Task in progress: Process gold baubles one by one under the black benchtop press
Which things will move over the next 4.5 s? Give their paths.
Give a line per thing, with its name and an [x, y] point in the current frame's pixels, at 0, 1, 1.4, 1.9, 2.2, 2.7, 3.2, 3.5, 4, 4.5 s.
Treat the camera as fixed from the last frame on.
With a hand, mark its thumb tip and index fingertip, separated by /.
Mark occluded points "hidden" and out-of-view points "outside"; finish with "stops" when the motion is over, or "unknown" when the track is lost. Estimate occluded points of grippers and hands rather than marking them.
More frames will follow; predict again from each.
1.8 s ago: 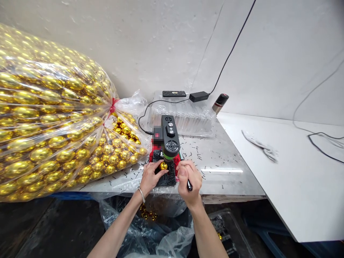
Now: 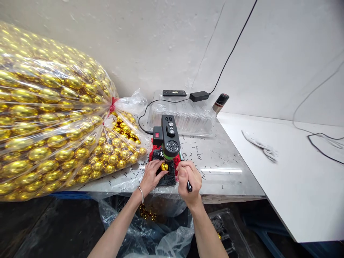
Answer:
black press lever handle: [189, 186] [192, 182] [189, 183] [188, 185] [188, 184] [189, 184] [188, 184] [189, 184] [190, 182] [194, 175]
shiny gold bauble: [164, 167] [164, 167] [157, 215] hidden hidden hidden hidden hidden hidden hidden
shiny gold bauble: hidden hidden hidden hidden hidden [143, 158] [152, 166] [151, 164] [156, 163] [163, 165]
shiny gold bauble: hidden hidden hidden hidden hidden [136, 170] [144, 178] [144, 176] [149, 175] hidden
left hand: [165, 170]/[165, 162] [165, 169]/[164, 162] [159, 191]/[159, 177] [135, 136]/[132, 131] [136, 133]/[134, 130] [143, 157]/[146, 153] [150, 163]/[153, 163] [150, 162]/[152, 162] [159, 163]/[157, 160] [166, 168]/[163, 161]
right hand: [182, 171]/[176, 180] [185, 168]/[178, 177] [184, 167]/[178, 179] [183, 168]/[178, 180] [183, 169]/[178, 180] [183, 168]/[179, 180] [183, 168]/[178, 179] [183, 169]/[178, 179] [184, 166]/[179, 176] [185, 159]/[181, 171]

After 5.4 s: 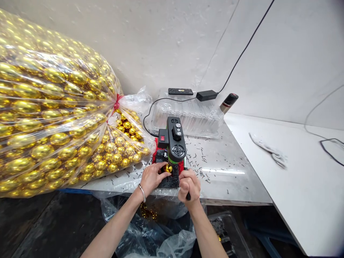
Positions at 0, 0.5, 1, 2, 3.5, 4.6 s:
black press lever handle: [188, 193] [187, 193] [203, 184] [197, 191] [188, 194] [198, 189]
shiny gold bauble: hidden hidden hidden [158, 169] [168, 169] [164, 217]
left hand: [170, 172]/[169, 165] [169, 172]/[168, 164] [168, 179]/[165, 170] [160, 168]/[159, 162] [171, 172]/[169, 164] [166, 224]/[170, 208]
right hand: [187, 183]/[180, 186] [184, 184]/[178, 186] [195, 167]/[190, 181] [191, 174]/[185, 185] [185, 183]/[178, 187] [191, 172]/[187, 184]

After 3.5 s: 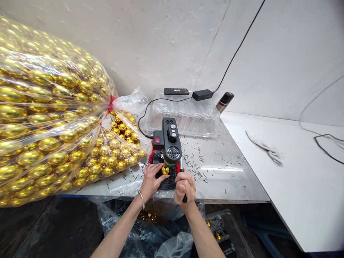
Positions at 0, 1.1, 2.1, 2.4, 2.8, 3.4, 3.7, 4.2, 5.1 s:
black press lever handle: [184, 196] [193, 191] [191, 192] [192, 193] [192, 193] [192, 194] [191, 195] [184, 196] [197, 188]
shiny gold bauble: [166, 170] [162, 219] hidden hidden hidden hidden hidden hidden hidden
shiny gold bauble: hidden hidden hidden [128, 129] [142, 163] [162, 170] [166, 169] [166, 170] [162, 174]
shiny gold bauble: hidden hidden [139, 137] [125, 139] [134, 174] [156, 174] hidden hidden [156, 177]
left hand: [168, 173]/[166, 165] [164, 227]/[168, 210] [144, 138]/[140, 135] [135, 132]/[133, 127] [140, 161]/[143, 158] [166, 173]/[165, 164] [169, 172]/[168, 167] [170, 172]/[167, 169] [169, 181]/[165, 173]
right hand: [181, 185]/[175, 189] [187, 174]/[182, 186] [185, 176]/[181, 188] [185, 176]/[180, 188] [185, 176]/[180, 187] [185, 177]/[179, 186] [184, 178]/[179, 187] [181, 185]/[175, 188] [189, 170]/[184, 184]

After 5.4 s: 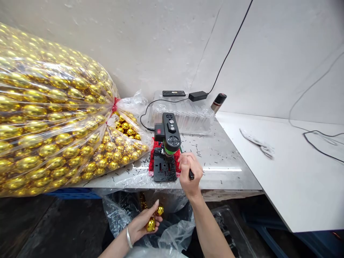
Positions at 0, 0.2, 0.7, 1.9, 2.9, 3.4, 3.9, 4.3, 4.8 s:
black press lever handle: [191, 174] [190, 174] [190, 176] [182, 182] [190, 175] [189, 176] stops
shiny gold bauble: [150, 224] [151, 215] [157, 164] [166, 164] [162, 212] hidden hidden hidden hidden
shiny gold bauble: hidden hidden hidden hidden hidden hidden hidden [140, 147] [158, 163]
left hand: [160, 200]/[160, 213] [157, 209]/[158, 205] [161, 165]/[159, 160] [168, 167]/[167, 160] [163, 208]/[164, 197] [139, 139]/[134, 131] [140, 130]/[137, 130] [140, 145]/[141, 146] [162, 165]/[159, 159]
right hand: [184, 160]/[180, 170] [184, 161]/[180, 170] [183, 162]/[179, 171] [181, 173]/[175, 176] [184, 161]/[180, 172] [183, 163]/[179, 172] stops

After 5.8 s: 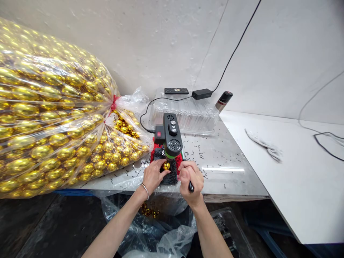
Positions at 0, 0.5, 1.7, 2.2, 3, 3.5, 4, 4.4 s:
black press lever handle: [190, 186] [184, 188] [193, 184] [191, 185] [191, 185] [185, 187] [181, 187] [197, 176]
shiny gold bauble: hidden hidden [150, 227] [157, 169] [165, 166] [167, 166] [167, 165] [165, 172]
left hand: [169, 169]/[168, 161] [169, 170]/[167, 163] [158, 210]/[159, 213] [158, 166]/[158, 163] [167, 167]/[167, 161] [169, 170]/[168, 162] [169, 169]/[168, 162] [168, 178]/[167, 167]
right hand: [184, 171]/[179, 180] [182, 178]/[176, 181] [187, 167]/[182, 178] [185, 169]/[181, 180] [183, 170]/[179, 178] [181, 177]/[176, 182] [179, 179]/[174, 182] [189, 162]/[185, 175]

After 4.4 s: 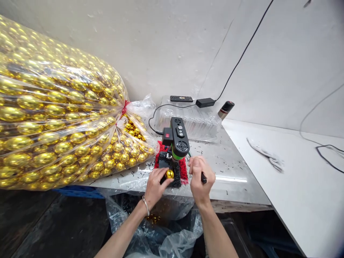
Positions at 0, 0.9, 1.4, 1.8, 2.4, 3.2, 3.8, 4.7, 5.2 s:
black press lever handle: [203, 177] [197, 183] [196, 185] [196, 186] [199, 183] [197, 185] [189, 188] [198, 183] [198, 185]
shiny gold bauble: hidden hidden [151, 148] [149, 138] [163, 169] [171, 169] [171, 169] [168, 213] hidden
shiny gold bauble: hidden hidden hidden [143, 147] [159, 179] hidden hidden [156, 219] [160, 187]
left hand: [172, 180]/[172, 170] [147, 145]/[147, 145] [151, 153]/[152, 149] [151, 137]/[154, 137] [168, 171]/[167, 165] [174, 173]/[172, 166] [174, 172]/[171, 168] [171, 205]/[167, 214] [161, 182]/[164, 182]
right hand: [195, 163]/[191, 176] [192, 169]/[187, 178] [191, 170]/[187, 180] [191, 171]/[187, 181] [193, 168]/[188, 177] [191, 171]/[186, 180] [187, 180]/[181, 183] [193, 168]/[188, 178] [192, 170]/[187, 179]

